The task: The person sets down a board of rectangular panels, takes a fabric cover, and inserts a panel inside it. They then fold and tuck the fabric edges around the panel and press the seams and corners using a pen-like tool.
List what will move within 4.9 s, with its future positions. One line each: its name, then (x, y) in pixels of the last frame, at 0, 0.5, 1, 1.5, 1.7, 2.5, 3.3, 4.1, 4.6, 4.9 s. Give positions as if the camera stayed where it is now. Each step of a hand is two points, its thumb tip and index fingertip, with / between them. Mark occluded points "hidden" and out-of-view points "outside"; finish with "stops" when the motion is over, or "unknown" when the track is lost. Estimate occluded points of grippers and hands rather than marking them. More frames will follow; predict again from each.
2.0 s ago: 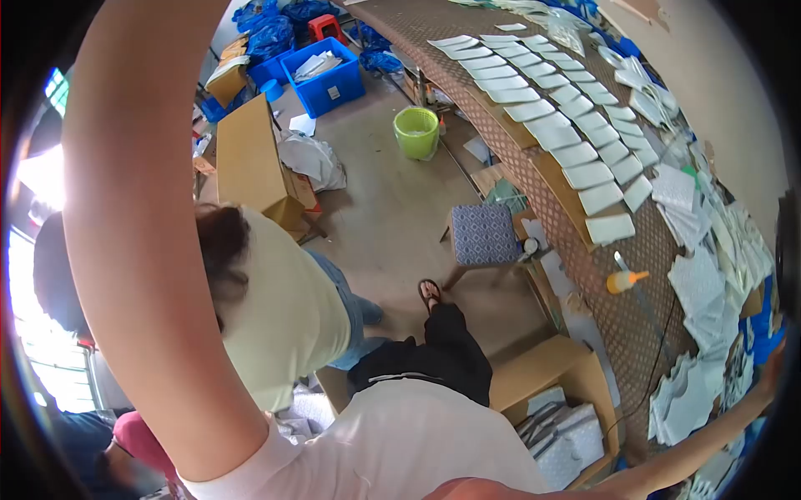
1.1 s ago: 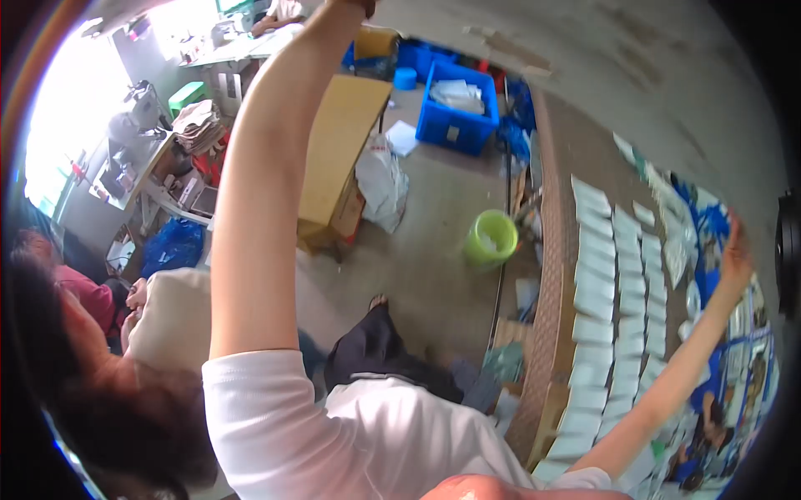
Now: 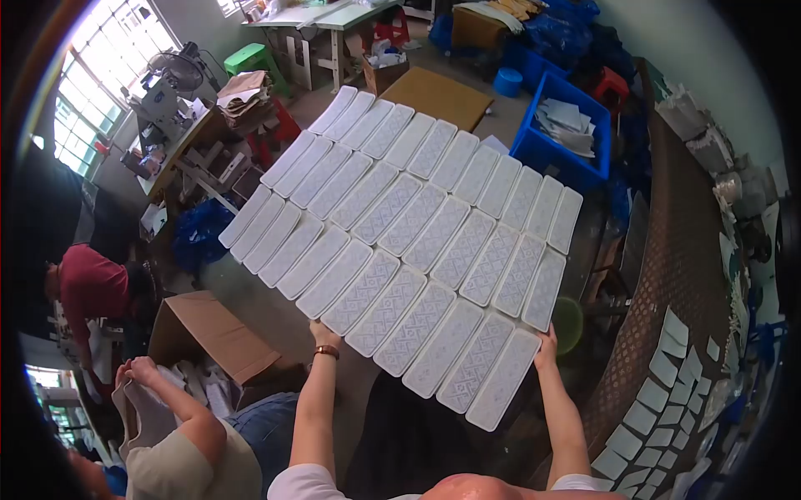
board covered with rectangular panels: (413, 231) (422, 233) (419, 235) (416, 240) (417, 243) (426, 244) (432, 237) stops
patterned rectangular panel with white border: (503, 379) (482, 367) (487, 371) (494, 374) (495, 373) (491, 376) (489, 367) stops
left hand: (310, 308)/(325, 296) (335, 336)/(344, 335) (355, 314)/(364, 307) (359, 308)/(368, 302) (357, 307)/(367, 301) (349, 320)/(358, 317) (380, 364)/(384, 373) (463, 383)/(458, 386) (538, 448)/(529, 453) (571, 436)/(559, 444)
right hand: (537, 332)/(542, 315) (517, 329)/(525, 313) (523, 327)/(527, 315) (526, 328)/(527, 318) (526, 327)/(526, 316) (525, 331)/(524, 323) (519, 422)/(513, 420) (506, 495)/(501, 491) (540, 487)/(531, 484) (535, 492)/(527, 489)

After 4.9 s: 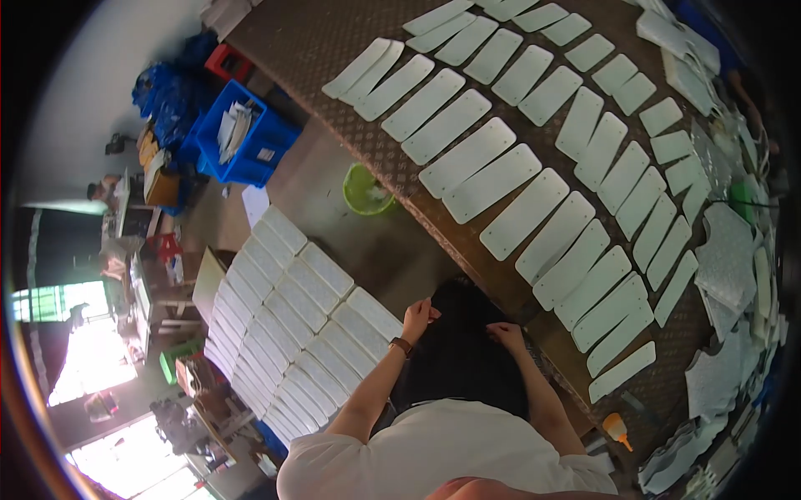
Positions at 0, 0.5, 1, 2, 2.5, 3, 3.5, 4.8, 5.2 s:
stool with blue patterned seat: hidden (513, 384) (513, 384) (502, 391) (475, 411) (492, 430) hidden hidden hidden
left hand: (431, 298)/(437, 308) (465, 272)/(455, 288) (517, 301)/(517, 303) (534, 333)/(526, 327) (535, 334)/(527, 327) (534, 327)/(526, 324) (532, 323)/(521, 325) (549, 316)/(534, 319) (546, 317)/(532, 319)
right hand: (491, 324)/(488, 327) (523, 344)/(513, 344) (474, 393)/(467, 392) (467, 371)/(492, 384) (457, 391)/(460, 397) (530, 362)/(530, 358) (526, 338)/(524, 337) (539, 340)/(539, 329) (523, 338)/(521, 333)

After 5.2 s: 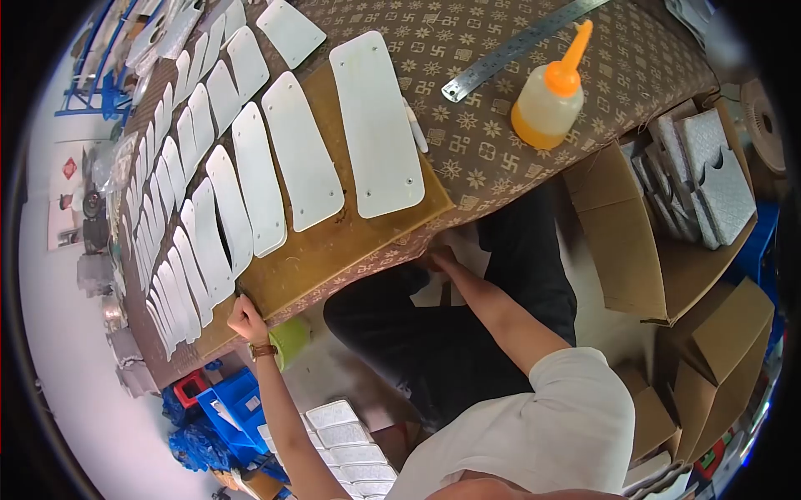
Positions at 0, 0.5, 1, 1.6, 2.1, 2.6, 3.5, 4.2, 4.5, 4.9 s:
glue bottle with orange nozzle: (549, 101) (549, 101) (549, 101) (546, 104) (692, 108) (736, 86) (680, 21) hidden hidden hidden
left hand: (243, 293)/(247, 310) (238, 299)/(245, 312) (241, 302)/(248, 307) (245, 295)/(248, 291) (251, 299)/(250, 295) (362, 252)/(360, 253) (381, 234)/(375, 224) (371, 235)/(364, 232) (364, 239)/(357, 232) (355, 237)/(351, 228)
right hand: (422, 246)/(423, 243) (439, 263)/(440, 258) (501, 255)/(491, 246) (546, 140)/(582, 71) (688, 131)/(702, 115) (729, 76)/(738, 85) (680, 23)/(689, 21) unknown

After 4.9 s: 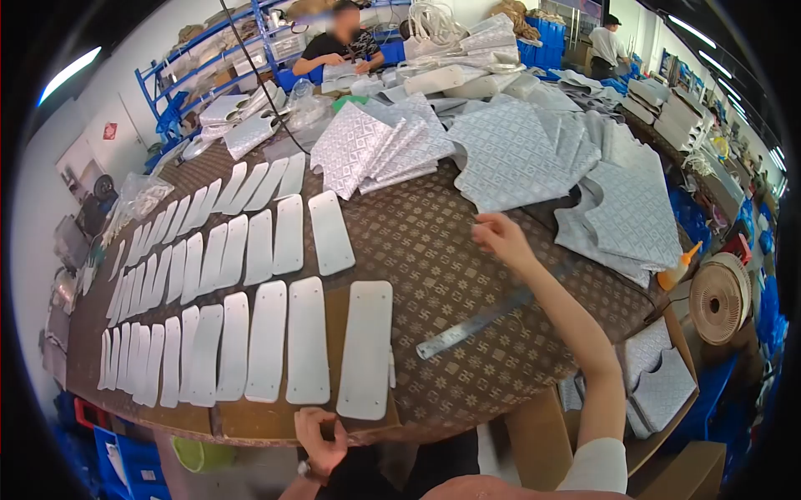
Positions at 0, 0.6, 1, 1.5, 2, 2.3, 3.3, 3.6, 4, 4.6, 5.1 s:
fanned bunch of gray patterned covers: (378, 145) (382, 144) (376, 142) (366, 121) (492, 191) (505, 241) (469, 227) stops
gray patterned fabric cover: (347, 147) (347, 147) (345, 140) (342, 127) (428, 192) (454, 199) outside outside outside (386, 491) (405, 480)
left hand: (333, 424)/(334, 420) (346, 197)/(338, 167) (348, 188)/(332, 158) (348, 176)/(347, 158) (419, 271)/(423, 226) (410, 291)/(401, 242) outside outside/(302, 475) outside/(278, 475) (315, 477)/(322, 453) (266, 493)/(277, 480)
right hand: (478, 226)/(478, 219) (410, 158)/(414, 163) (386, 152)/(399, 149) (372, 134)/(375, 126) (529, 233)/(533, 210) (586, 294)/(607, 273) outside outside outside/(409, 481) (427, 478)/(422, 458) (457, 456)/(457, 439)

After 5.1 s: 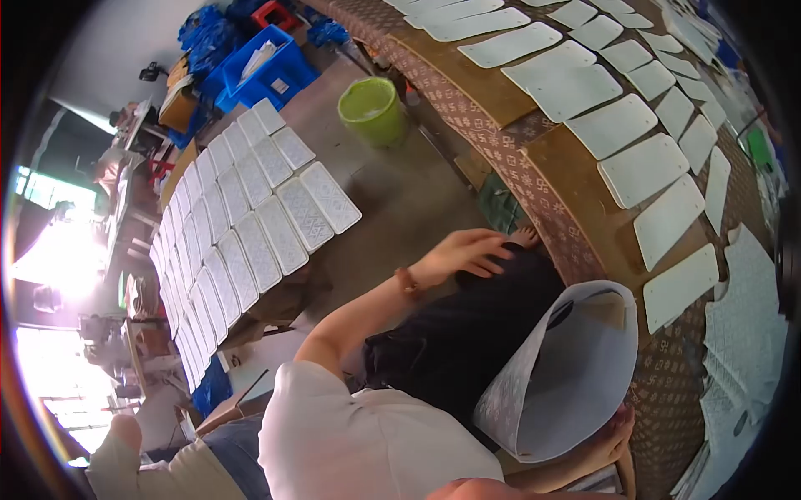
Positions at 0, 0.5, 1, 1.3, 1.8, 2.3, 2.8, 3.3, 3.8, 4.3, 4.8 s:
patterned rectangular panel with white border: (330, 196) (330, 196) (316, 182) (318, 185) (500, 104) (674, 239) (677, 253) (695, 348) (709, 390) (554, 449) (555, 442)
left hand: (497, 239)/(504, 238) (349, 218)/(356, 220) (332, 206)/(338, 208) (322, 196)/(326, 198) (443, 212)/(457, 211) (549, 300)/(564, 294) (554, 309)/(567, 308) (561, 350)/(591, 312) (596, 353)/(646, 301) (614, 325)/(635, 315) (625, 333)/(617, 325)
right hand: (630, 422)/(632, 408) (644, 411)/(645, 397) (643, 405)/(644, 393) (643, 404)/(645, 391) (680, 367)/(680, 350) (643, 310)/(639, 293) (649, 320)/(645, 301) (730, 360)/(743, 342) (730, 416)/(736, 409) (596, 397)/(606, 364) (600, 393)/(617, 362)

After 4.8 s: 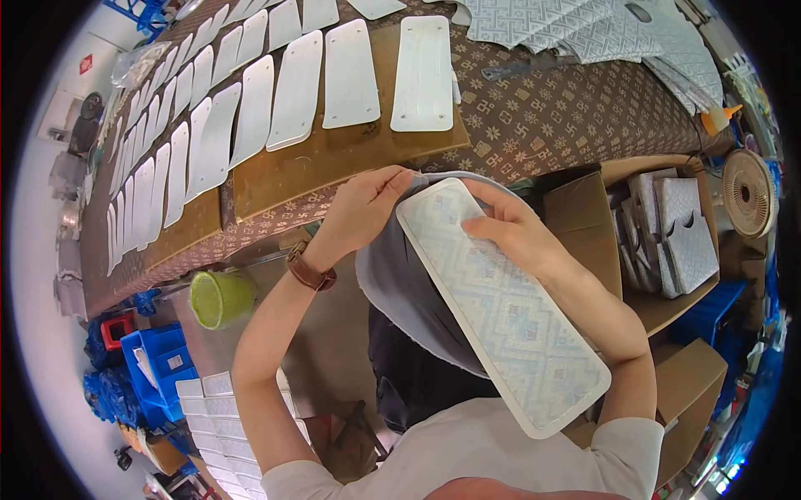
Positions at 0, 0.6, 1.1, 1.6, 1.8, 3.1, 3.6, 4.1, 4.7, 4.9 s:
gray patterned fabric cover: (432, 275) (429, 264) (427, 263) (426, 261) (425, 261) (418, 262) (415, 264) (420, 263) (450, 255) (488, 264)
patterned rectangular panel with white border: (503, 306) (491, 302) (489, 303) (489, 300) (488, 300) (471, 301) (473, 301) (486, 295) (511, 279) (569, 271)
left hand: (408, 177)/(408, 178) (417, 173)/(428, 176) (416, 171)/(424, 178) (413, 168)/(423, 179) (409, 168)/(422, 181) (418, 170)/(418, 182) (414, 187)/(414, 194) (412, 189)/(421, 188) (470, 353)/(488, 338) (458, 352)/(494, 343)
right hand: (464, 229)/(445, 190) (462, 219)/(449, 184) (461, 216)/(448, 181) (460, 216)/(447, 182) (459, 217)/(447, 182) (442, 223)/(427, 188) (442, 225)/(424, 192) (455, 222)/(437, 189) (486, 199)/(484, 181) (560, 202)/(555, 198)

